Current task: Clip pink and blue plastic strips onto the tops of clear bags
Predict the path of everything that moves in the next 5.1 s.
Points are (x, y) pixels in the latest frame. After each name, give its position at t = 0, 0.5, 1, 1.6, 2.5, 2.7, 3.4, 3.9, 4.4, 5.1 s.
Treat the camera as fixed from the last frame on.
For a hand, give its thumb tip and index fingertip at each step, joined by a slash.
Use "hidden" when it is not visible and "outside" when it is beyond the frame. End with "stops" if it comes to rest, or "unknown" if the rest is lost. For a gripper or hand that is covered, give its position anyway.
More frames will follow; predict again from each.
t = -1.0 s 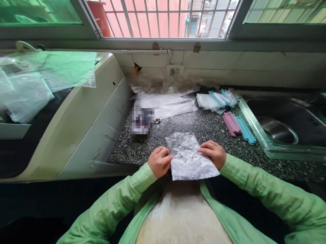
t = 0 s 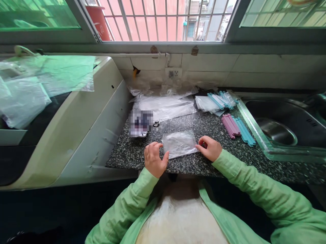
clear plastic bag: (180, 144) (180, 143) (179, 141) (184, 137) (192, 130) (193, 132) (188, 143) (186, 149) (185, 153) (182, 152)
left hand: (167, 152)/(164, 148) (172, 150)/(171, 143) (182, 155)/(179, 145) (180, 140)/(181, 141) (180, 131)/(176, 138) (182, 133)/(176, 141) (186, 141)/(179, 146) (186, 139)/(181, 144) (186, 141)/(180, 147) (184, 136)/(179, 141)
right hand: (196, 145)/(199, 146) (197, 151)/(195, 148) (194, 148)/(194, 148) (193, 136)/(192, 137) (202, 116)/(203, 118) (203, 115)/(204, 118) (193, 124)/(195, 126) (188, 129)/(190, 131) (185, 131)/(188, 134) (183, 135)/(186, 136)

